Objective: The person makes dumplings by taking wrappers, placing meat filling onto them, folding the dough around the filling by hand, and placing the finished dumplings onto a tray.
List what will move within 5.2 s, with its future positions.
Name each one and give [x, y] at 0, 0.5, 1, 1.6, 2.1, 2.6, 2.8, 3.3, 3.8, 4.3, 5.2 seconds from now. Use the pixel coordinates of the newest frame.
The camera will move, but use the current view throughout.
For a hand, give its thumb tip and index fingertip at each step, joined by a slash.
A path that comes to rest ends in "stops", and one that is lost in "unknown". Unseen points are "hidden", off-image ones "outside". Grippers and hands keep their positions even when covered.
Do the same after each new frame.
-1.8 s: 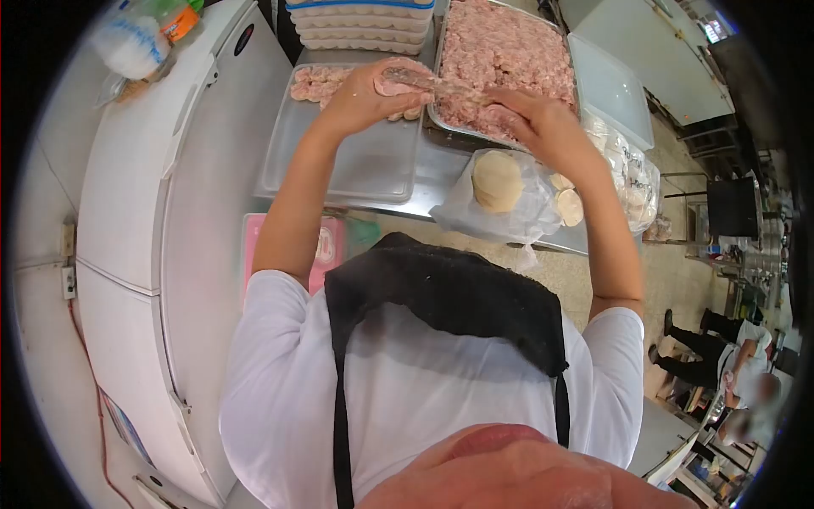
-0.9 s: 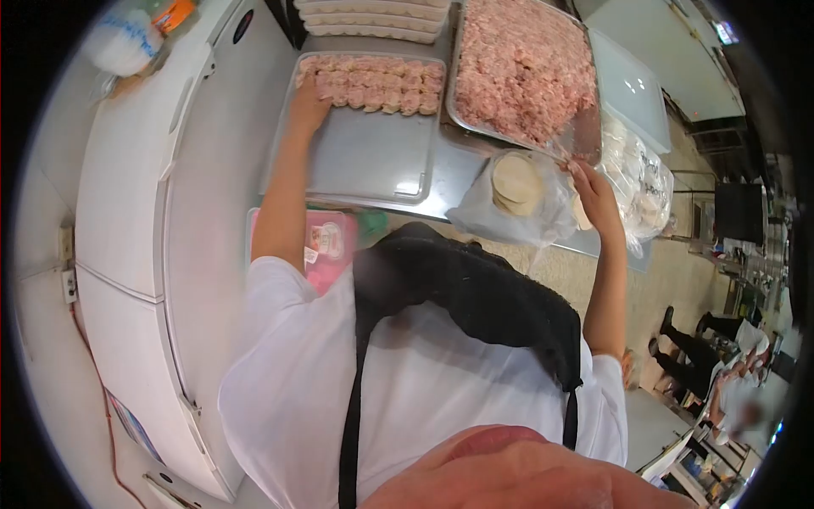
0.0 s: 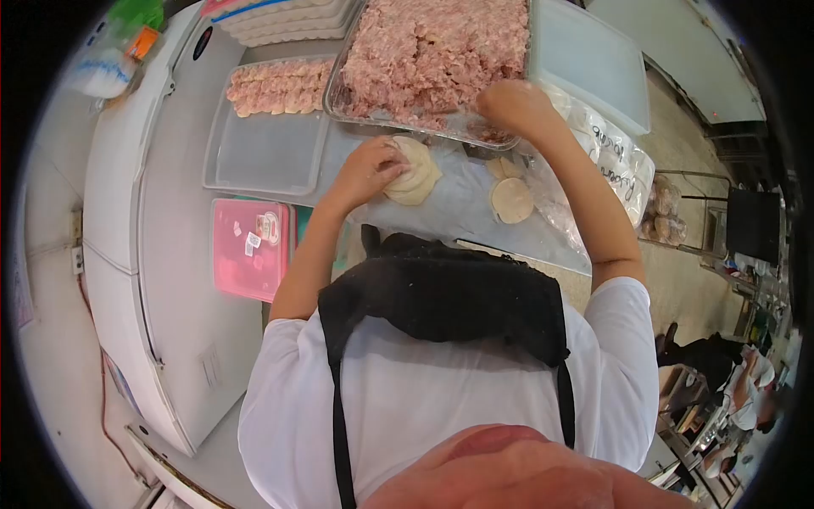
metal filling spreader: [463, 107] [434, 116] [420, 96] [383, 90] [447, 90] [439, 135] [373, 208] [322, 266] [358, 249] [475, 126] [424, 80]
round dumpling wrapper: [407, 163] [339, 125] [356, 73] [336, 84] [380, 73] [362, 128] [305, 184] [246, 259] [295, 210] [422, 121] [379, 73]
left hand: [402, 170]/[399, 164] [319, 122]/[327, 109] [328, 62]/[343, 53] [292, 45]/[353, 39] [388, 82]/[385, 29] [384, 171]/[379, 97] [326, 230]/[322, 170] [253, 298]/[243, 232] [308, 248]/[284, 164] [444, 139]/[445, 107] [398, 89]/[385, 46]
right hand: [483, 106]/[491, 109] [451, 128]/[464, 124] [420, 85]/[411, 96] [422, 117]/[423, 93] [485, 115]/[476, 94] [496, 172]/[490, 144] [422, 244]/[415, 214] [359, 320]/[365, 299] [389, 283]/[389, 285] [512, 145]/[511, 126] [469, 102]/[470, 84]

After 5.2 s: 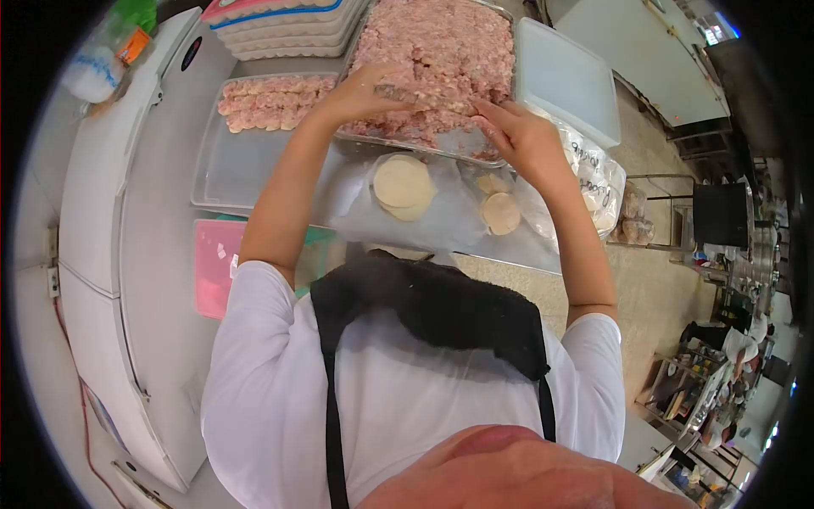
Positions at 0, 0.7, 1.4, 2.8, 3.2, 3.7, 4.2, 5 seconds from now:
metal filling spreader: [443, 102] [430, 103] [447, 119] [456, 117] [457, 126] [447, 148] [483, 121] [457, 112]
round dumpling wrapper: [392, 93] [235, 127] [218, 125] hidden [220, 121] stops
round dumpling wrapper: [402, 182] [402, 182] [402, 182] [402, 182] [402, 182] [402, 182] [405, 182] [393, 104]
left hand: [415, 109]/[398, 67] [247, 138]/[239, 123] [219, 128]/[214, 111] [253, 125]/[245, 85] [268, 125]/[261, 82] [385, 183]/[391, 162] [403, 172]/[404, 169] [374, 92]/[387, 87]
right hand: [483, 124]/[482, 108] [457, 138]/[456, 130] [459, 152]/[453, 146] [477, 149]/[474, 149] [485, 139]/[492, 138] [477, 153]/[483, 155] [501, 129]/[509, 130] [474, 124]/[468, 137]

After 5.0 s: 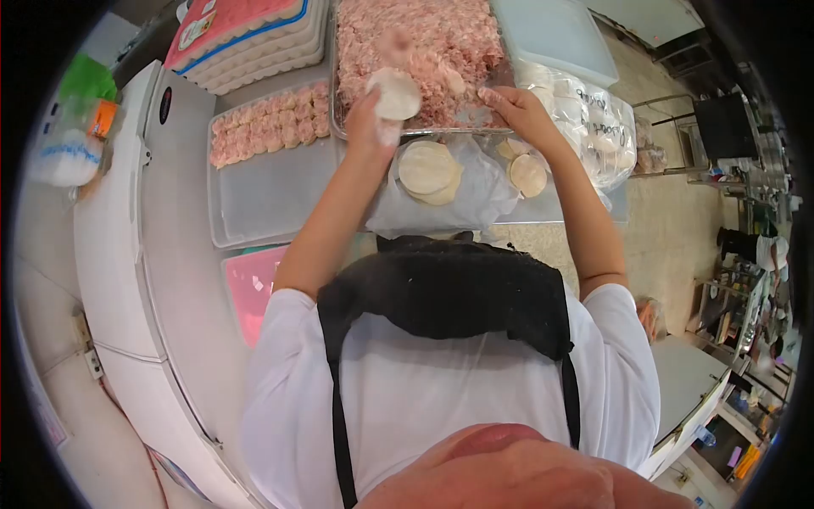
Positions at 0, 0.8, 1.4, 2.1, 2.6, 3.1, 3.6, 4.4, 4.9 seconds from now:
metal filling spreader: [463, 87] [451, 85] [460, 87] [485, 78] [449, 76] [454, 91] [445, 84] [496, 94] [495, 98]
round dumpling wrapper: [394, 94] [392, 83] [400, 75] [394, 72] [400, 74] [406, 84] [399, 78] [303, 162] [323, 145]
left hand: [374, 87]/[383, 79] [364, 51]/[392, 41] [431, 96]/[431, 64] [412, 83]/[397, 46] [425, 87]/[409, 75] [425, 100]/[420, 68] [421, 97]/[408, 66] [313, 169]/[290, 140] [328, 149]/[312, 115]
right hand: [484, 95]/[481, 108] [493, 108]/[487, 94] [495, 110]/[482, 99] [518, 99]/[513, 95] [489, 99]/[479, 79] [492, 109]/[483, 96] [493, 98]/[485, 82] [522, 122]/[513, 115] [526, 130]/[517, 121]

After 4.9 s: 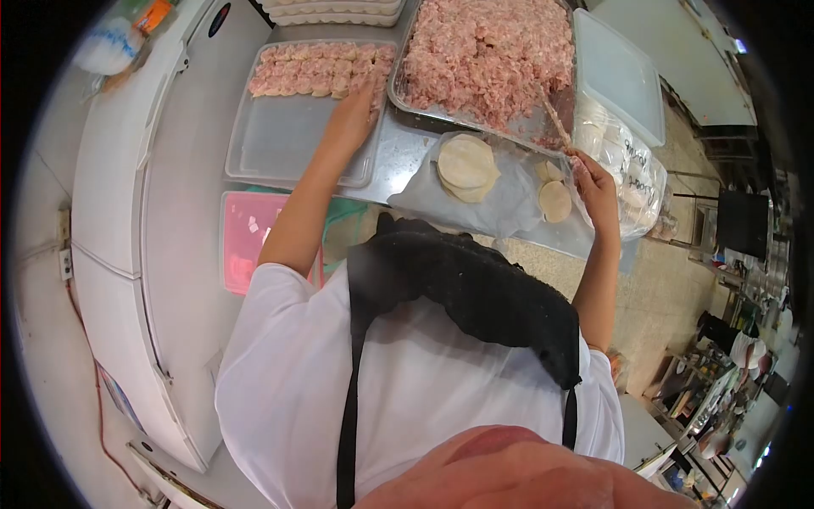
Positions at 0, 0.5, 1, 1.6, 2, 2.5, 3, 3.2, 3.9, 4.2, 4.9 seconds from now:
metal filling spreader: [556, 121] [551, 119] [546, 111] [502, 97] [492, 100] [507, 123] [497, 117] [487, 110] [559, 74] [517, 84] [499, 16]
left hand: [376, 111]/[372, 73] [420, 28]/[416, 7] [349, 115]/[344, 86] [358, 115]/[359, 78] [367, 128]/[367, 89] [372, 114]/[369, 78] [359, 107]/[363, 70] [347, 97]/[350, 62] [411, 78]/[409, 45] [457, 60]/[440, 31] [444, 58]/[427, 33]
right hand: [575, 160]/[568, 150] [570, 155]/[564, 147] [565, 143]/[555, 140] [523, 131]/[521, 129] [512, 134]/[509, 132] [531, 157]/[524, 153] [517, 158]/[511, 158] [509, 149]/[502, 149] [577, 85]/[587, 92] [535, 95]/[537, 99] [518, 17]/[522, 19]

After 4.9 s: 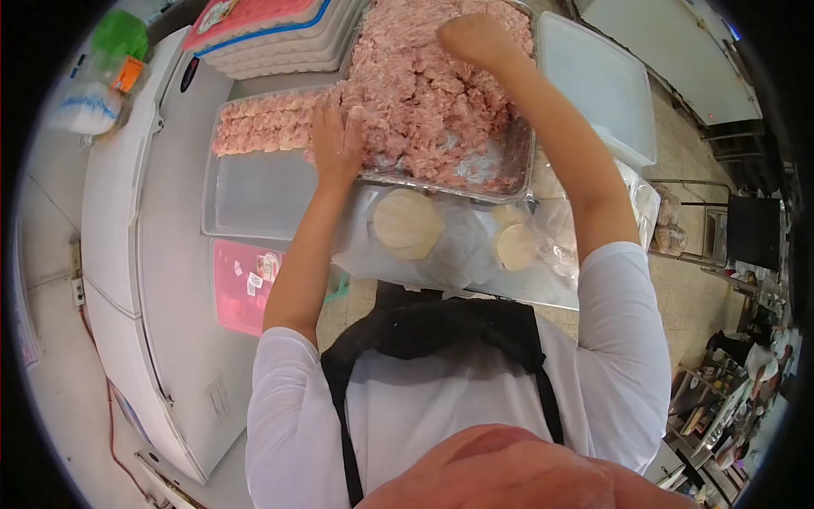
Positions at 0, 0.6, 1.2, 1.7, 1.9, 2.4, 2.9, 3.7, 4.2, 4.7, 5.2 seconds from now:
metal filling spreader: [430, 43] [437, 107] [366, 33] [439, 124] [478, 44] [468, 136] [469, 106] outside [468, 43] [455, 132] outside
mound of pink minced meat: [432, 92] [410, 79] [419, 93] [422, 86] [428, 89] [420, 96] [428, 98] [447, 92] [432, 93] [424, 86] [444, 88]
left hand: [358, 113]/[341, 87] [324, 122]/[318, 86] [323, 125]/[314, 88] [330, 114]/[326, 87] [331, 116]/[327, 87] [337, 115]/[335, 88] [340, 117]/[336, 90] [347, 122]/[336, 94] stops
right hand: [450, 40]/[458, 41] [455, 98]/[468, 92] [390, 29]/[399, 23] [460, 114]/[474, 111] [484, 47]/[504, 49] [473, 137]/[500, 127] [500, 120]/[506, 120] outside [477, 36]/[488, 37] [479, 132]/[478, 129] outside

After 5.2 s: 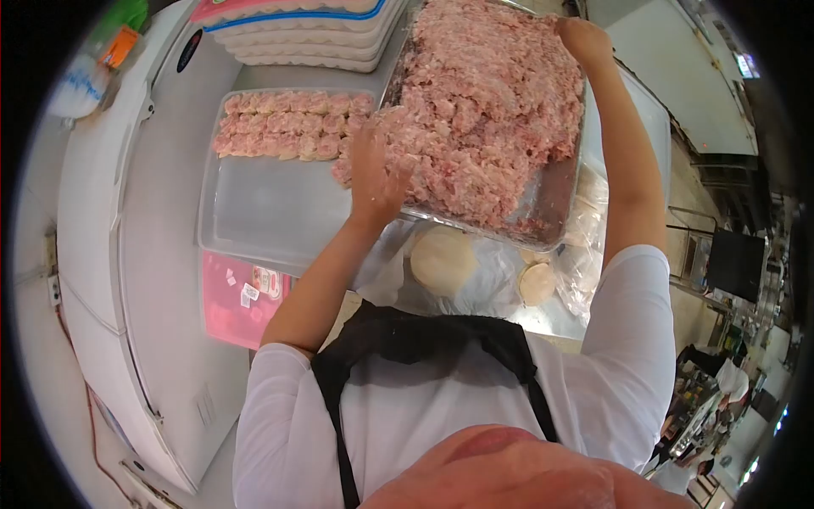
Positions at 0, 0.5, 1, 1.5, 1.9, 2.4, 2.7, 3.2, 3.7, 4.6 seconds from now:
metal filling spreader: [546, 25] [509, 67] [517, 168] [534, 27] [509, 61] [525, 148] [535, 31] [489, 47] [494, 153] [455, 50]
mound of pink minced meat: [481, 109] [472, 118] [484, 117] [479, 110] [470, 114] [482, 121] [478, 113] [469, 117] [480, 128] [475, 134]
right hand: [559, 28]/[560, 25] [521, 69]/[522, 66] [538, 181]/[533, 174] [551, 31]/[555, 32] [518, 59]/[518, 54] [561, 153]/[564, 153] [567, 42]/[573, 43] [490, 43]/[498, 42] [507, 160]/[516, 156] [473, 62]/[484, 61]

